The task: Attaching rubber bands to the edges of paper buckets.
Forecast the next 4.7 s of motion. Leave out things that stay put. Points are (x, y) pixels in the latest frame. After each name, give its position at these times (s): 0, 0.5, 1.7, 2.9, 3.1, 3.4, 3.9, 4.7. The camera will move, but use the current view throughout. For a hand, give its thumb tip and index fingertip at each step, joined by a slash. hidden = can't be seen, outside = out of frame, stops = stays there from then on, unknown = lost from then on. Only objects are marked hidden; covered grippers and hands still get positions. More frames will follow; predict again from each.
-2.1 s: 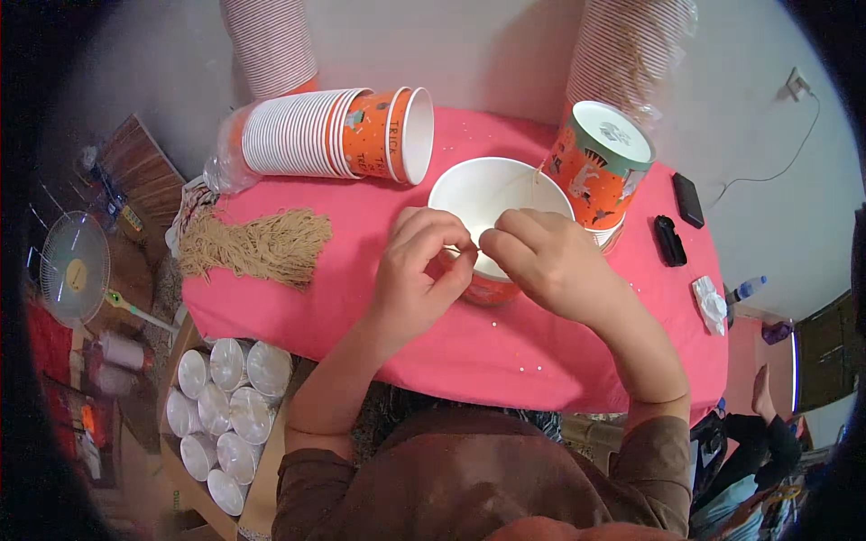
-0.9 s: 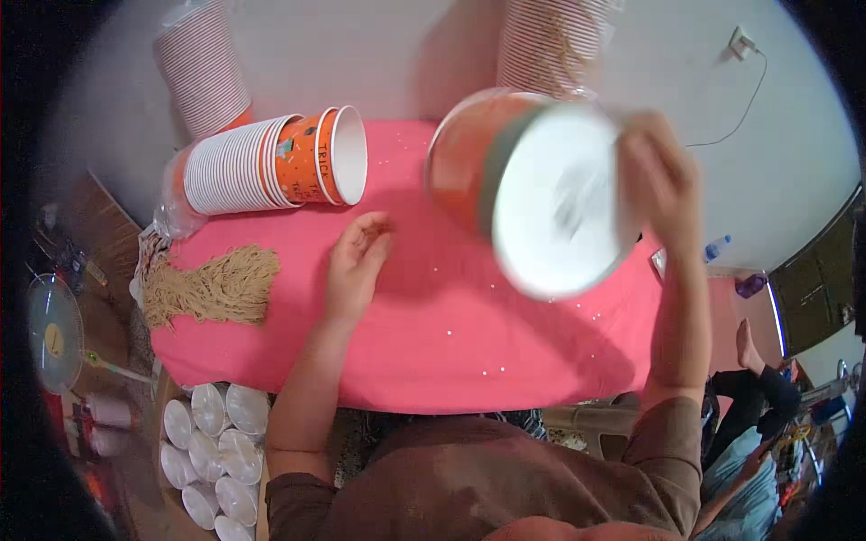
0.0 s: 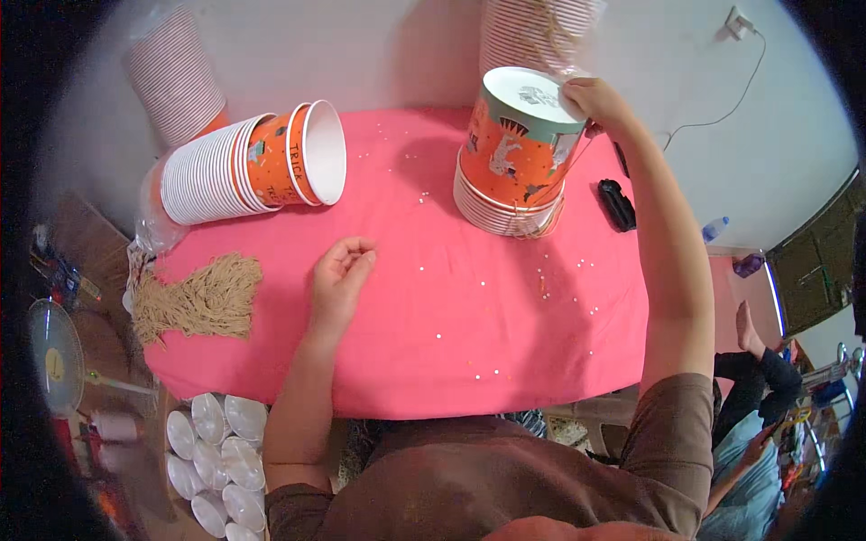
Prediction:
orange paper bucket: (318, 153) (318, 153) (383, 162) (388, 217) (393, 216) (392, 214) (392, 215) (379, 210)
left hand: (371, 255)/(373, 245) (330, 231)/(326, 216) (325, 216)/(300, 177) (343, 273)/(340, 252) (280, 281)/(278, 268) (221, 276)/(219, 271) (217, 275)/(214, 272) (333, 297)/(327, 293)
right hand: (563, 90)/(556, 98) (581, 69)/(582, 53) (413, 217)/(421, 208) (404, 290)/(411, 278) (407, 297)/(410, 286) (408, 299)/(410, 285) (407, 292)/(405, 280) (390, 279)/(378, 252)

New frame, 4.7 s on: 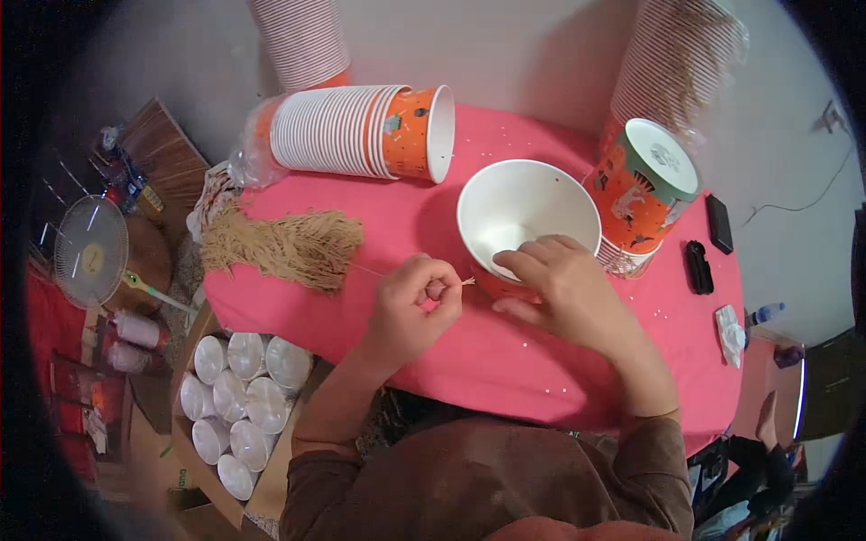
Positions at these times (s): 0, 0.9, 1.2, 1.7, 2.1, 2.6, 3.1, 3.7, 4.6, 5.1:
left hand: (451, 290)/(448, 285) (482, 286)/(479, 278) (479, 286)/(476, 280) (485, 286)/(480, 283) (484, 282)/(480, 282) (484, 280)/(479, 276) (476, 299)/(475, 298) (487, 302)/(484, 298) (485, 281)/(479, 280) (480, 285)/(475, 283)
right hand: (514, 290)/(511, 263) (517, 272)/(506, 266) (516, 272)/(504, 264) (515, 272)/(502, 264) (507, 271)/(497, 270) (513, 270)/(509, 268) (499, 305)/(491, 284) (506, 305)/(513, 291) (509, 270)/(503, 268) (509, 269)/(507, 268)

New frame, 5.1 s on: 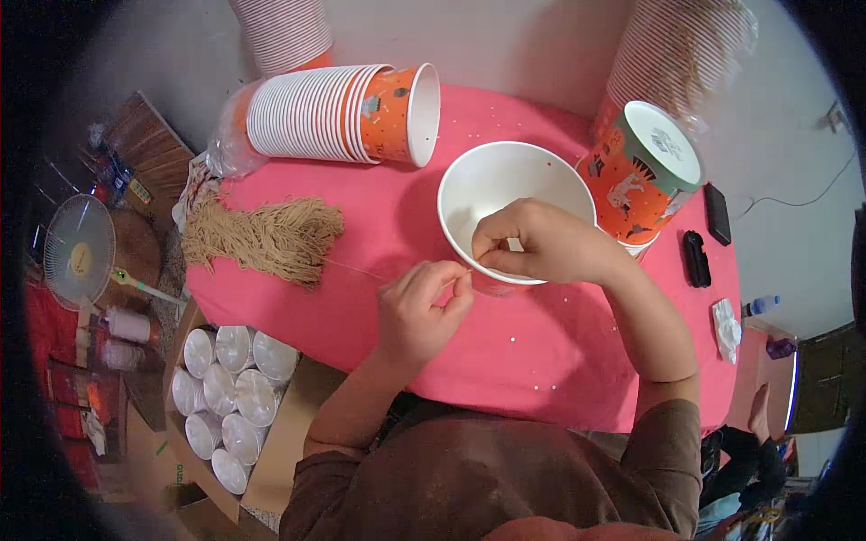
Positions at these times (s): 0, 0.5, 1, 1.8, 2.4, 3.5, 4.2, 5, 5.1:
piece of tan twine: (386, 279) (390, 277) (469, 252) (537, 252) (520, 236) (488, 247) (485, 253) (479, 262) (504, 291)
left hand: (463, 278)/(457, 276) (469, 275)/(461, 274) (434, 275)/(429, 258) (433, 266)/(448, 251) (488, 248)/(488, 243) (467, 250)/(472, 245) (474, 250)/(470, 249) (455, 245)/(455, 244) (458, 247)/(458, 246)
right hand: (493, 261)/(491, 260) (495, 264)/(488, 263) (602, 200)/(601, 189) (590, 252)/(587, 229) (542, 234)/(548, 226) (502, 249)/(505, 237) (490, 246)/(496, 243) (478, 260)/(485, 243) (482, 251)/(488, 238)

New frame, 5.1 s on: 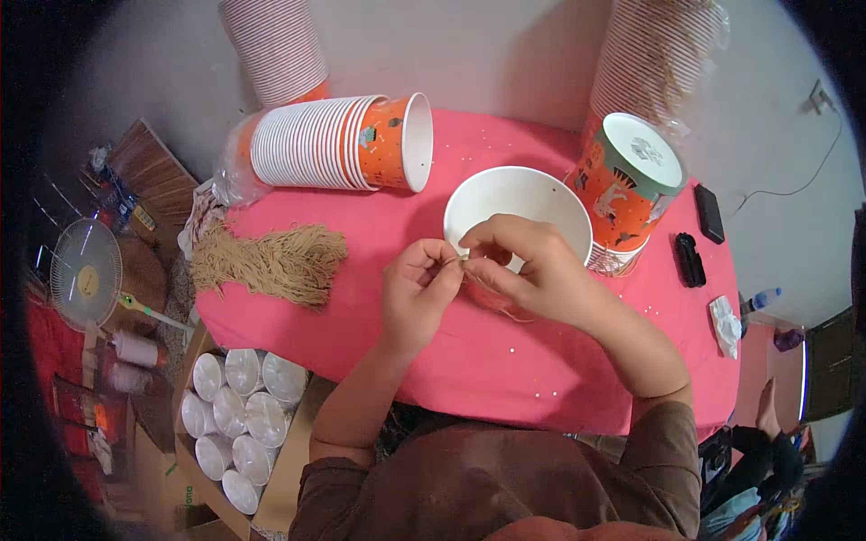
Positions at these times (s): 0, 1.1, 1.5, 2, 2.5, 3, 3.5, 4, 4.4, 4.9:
orange paper bucket: (517, 235) (517, 235) (517, 235) (517, 235) (517, 235) (517, 235) (517, 235) (500, 230) stops
piece of tan twine: (498, 303) (501, 317) (509, 311) (478, 289) (484, 295) (476, 271) (488, 247) (482, 253) (489, 239) (535, 199)
left hand: (454, 264)/(454, 264) (460, 270)/(458, 263) (459, 268)/(460, 266) (448, 261)/(452, 265) (450, 261)/(454, 262) (454, 263)/(461, 260) (454, 264)/(458, 264) (473, 259)/(469, 244) (455, 256)/(450, 249) (452, 278)/(447, 255)
right hand: (474, 266)/(479, 254) (476, 258)/(485, 260) (471, 275)/(487, 279) (478, 273)/(477, 264) (476, 275)/(477, 258) (485, 270)/(486, 260) (504, 254)/(506, 237) (503, 262)/(497, 249) (523, 254)/(512, 235) (565, 208)/(562, 191)

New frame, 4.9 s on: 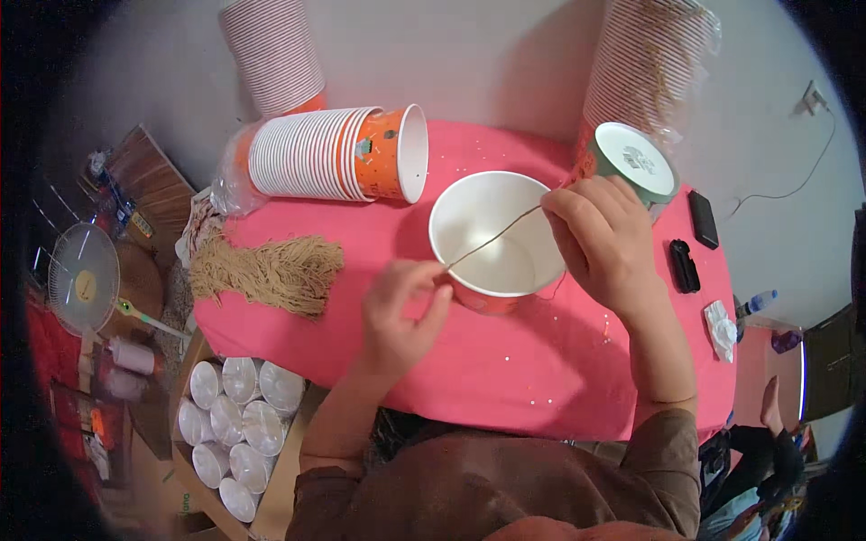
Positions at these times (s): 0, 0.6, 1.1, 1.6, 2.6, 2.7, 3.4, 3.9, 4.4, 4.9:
orange paper bucket: (498, 241) (510, 230) (510, 228) (504, 228) (514, 225) (515, 227) (518, 234) (519, 228) (511, 224) (499, 230)
piece of tan twine: (528, 212) (542, 247) (546, 206) (454, 235) (506, 224) (506, 223) (500, 224) (518, 219) (514, 207) (482, 241)
left hand: (446, 289)/(442, 267) (403, 186)/(403, 178) (476, 302)/(491, 302) (484, 300)/(496, 303) (476, 301)/(479, 286) (475, 304)/(479, 290) (469, 312)/(476, 301) (462, 286)/(462, 275) (471, 278)/(469, 271) (426, 241)/(425, 231)
right hand: (557, 221)/(554, 204) (552, 262)/(551, 252) (594, 181)/(590, 172) (503, 318)/(481, 255) (535, 280)/(536, 274) (533, 286)/(534, 280) (523, 303)/(527, 299) (511, 304)/(507, 293) (495, 278)/(491, 268) (494, 249)/(486, 231)

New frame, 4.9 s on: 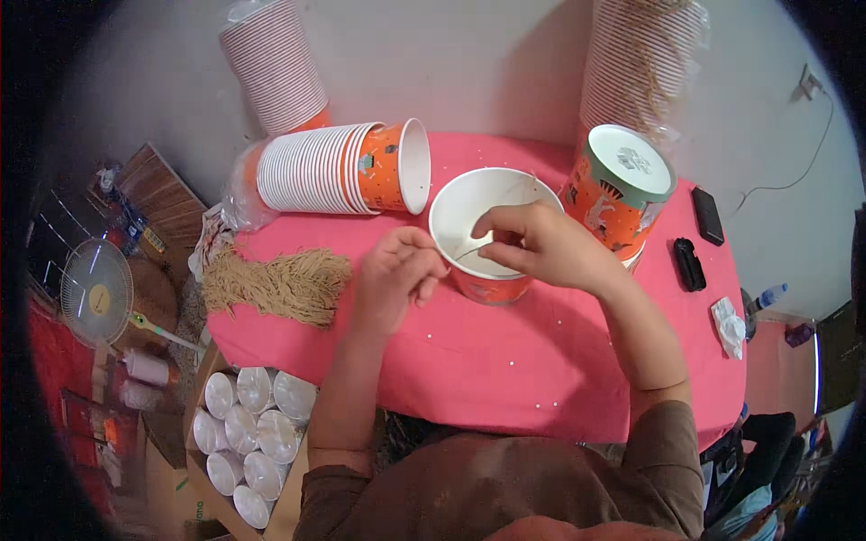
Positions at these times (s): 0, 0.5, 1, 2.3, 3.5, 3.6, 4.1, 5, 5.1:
piece of tan twine: (478, 248) (469, 248) (478, 253) (459, 267) (457, 266) (458, 268) (473, 252) (526, 248) (530, 263)
left hand: (424, 250)/(424, 241) (437, 247)/(440, 246) (447, 254)/(451, 254) (455, 273)/(454, 268) (439, 266)/(444, 265) (441, 267)/(445, 265) (434, 282)/(438, 278) (438, 286)/(437, 274) (438, 281)/(439, 260)
right hand: (489, 255)/(481, 238) (486, 240)/(480, 236) (488, 234)/(483, 221) (465, 265)/(470, 256) (467, 270)/(464, 263) (468, 268)/(467, 260) (490, 258)/(493, 245) (564, 251)/(559, 233) (568, 265)/(567, 252)

